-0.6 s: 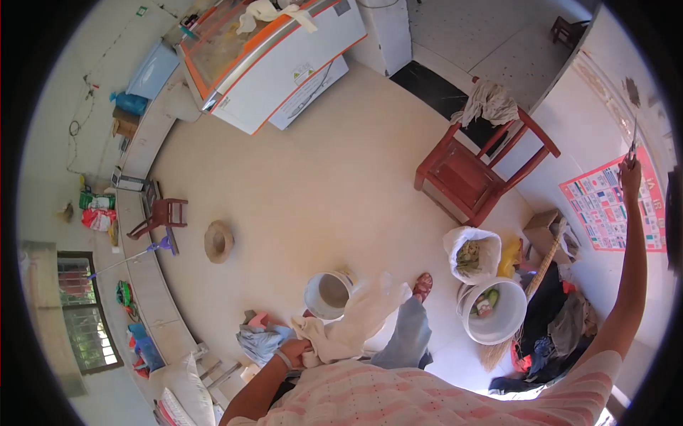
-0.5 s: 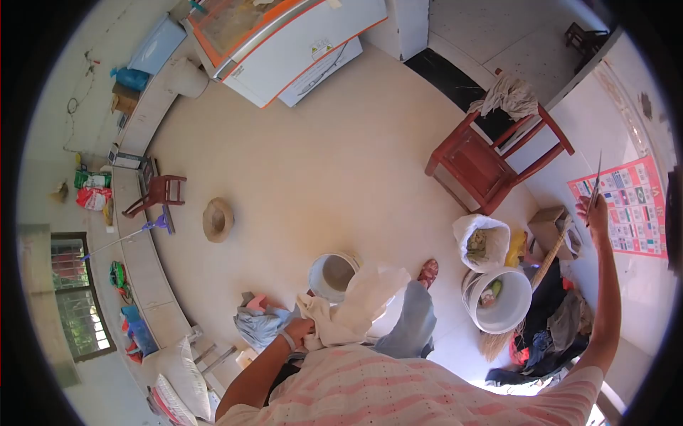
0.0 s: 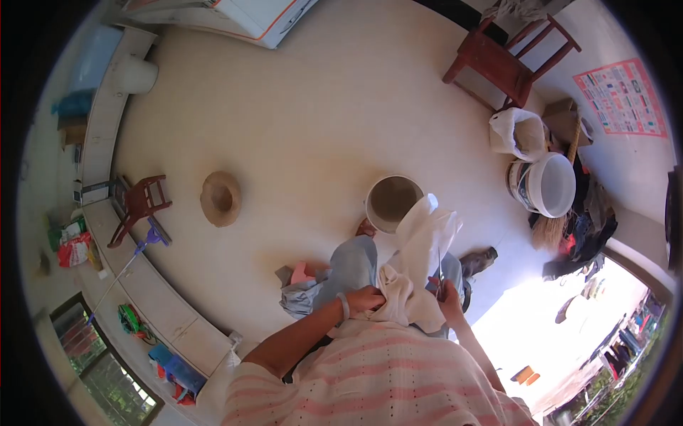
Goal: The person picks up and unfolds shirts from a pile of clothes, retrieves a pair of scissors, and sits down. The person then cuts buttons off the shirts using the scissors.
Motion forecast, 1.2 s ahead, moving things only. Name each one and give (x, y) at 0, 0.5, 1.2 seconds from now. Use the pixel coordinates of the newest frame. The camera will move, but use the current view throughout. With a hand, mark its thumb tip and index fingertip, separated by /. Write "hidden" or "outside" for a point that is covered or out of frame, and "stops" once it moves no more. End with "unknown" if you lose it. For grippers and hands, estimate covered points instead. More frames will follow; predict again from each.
cream white shirt: (414, 268) (378, 324) (389, 303)
metal scissors: (440, 275) (399, 301) (371, 317)
left hand: (387, 297)/(391, 298) (380, 319)/(380, 322) (399, 305)/(397, 303)
right hand: (429, 297)/(434, 285) (395, 324)/(388, 317) (373, 309)/(372, 309)

